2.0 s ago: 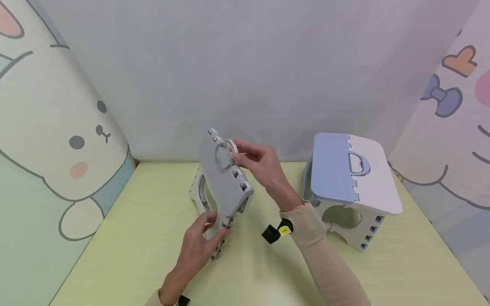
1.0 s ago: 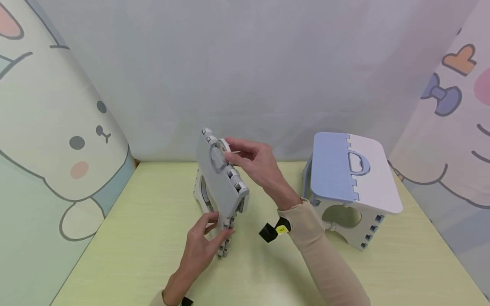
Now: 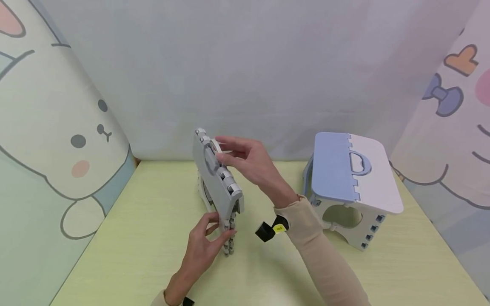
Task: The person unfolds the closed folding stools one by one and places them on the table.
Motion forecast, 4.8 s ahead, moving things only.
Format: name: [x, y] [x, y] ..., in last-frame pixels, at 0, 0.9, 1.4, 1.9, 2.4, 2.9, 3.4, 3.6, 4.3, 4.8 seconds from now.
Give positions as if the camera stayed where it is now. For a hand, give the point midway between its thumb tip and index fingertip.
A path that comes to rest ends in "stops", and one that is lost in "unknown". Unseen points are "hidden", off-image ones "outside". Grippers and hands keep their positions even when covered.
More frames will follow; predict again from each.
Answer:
right hand: [215, 148] [208, 151] [210, 155] [217, 164] [225, 174] [229, 182] [233, 191] [233, 195] [232, 208] [230, 214]

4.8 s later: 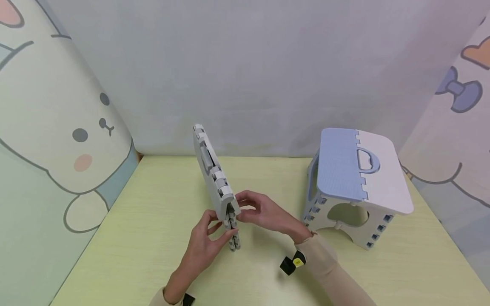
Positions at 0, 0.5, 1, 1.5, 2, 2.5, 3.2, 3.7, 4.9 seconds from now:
left hand: [230, 226] [229, 225] [229, 225] [228, 226] [228, 226] [226, 226] [223, 226] [221, 225] [214, 225]
right hand: [233, 212] [230, 216] [230, 219] [227, 220] [227, 220] [230, 219] [233, 217] [235, 214] [239, 212]

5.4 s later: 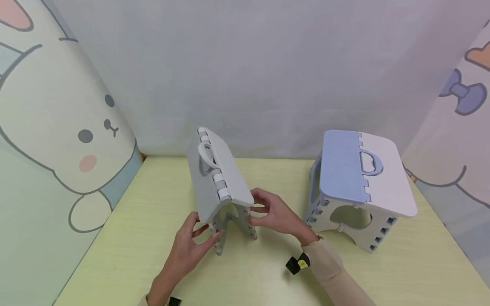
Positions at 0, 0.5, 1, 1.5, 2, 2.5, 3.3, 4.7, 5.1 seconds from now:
left hand: [214, 226] [211, 225] [208, 225] [206, 225] [205, 226] [204, 226] [204, 226] [182, 218] [179, 213]
right hand: [243, 212] [245, 211] [246, 210] [247, 210] [249, 209] [250, 209] [250, 209] [261, 190] [261, 185]

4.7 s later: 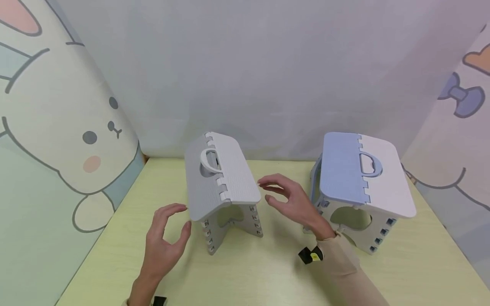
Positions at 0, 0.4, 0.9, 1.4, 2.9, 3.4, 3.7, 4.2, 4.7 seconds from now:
left hand: [185, 219] [182, 214] [194, 212] [199, 213] [200, 214] [199, 213] [198, 212] [198, 211] [198, 207]
right hand: [263, 191] [262, 186] [252, 196] [247, 201] unknown

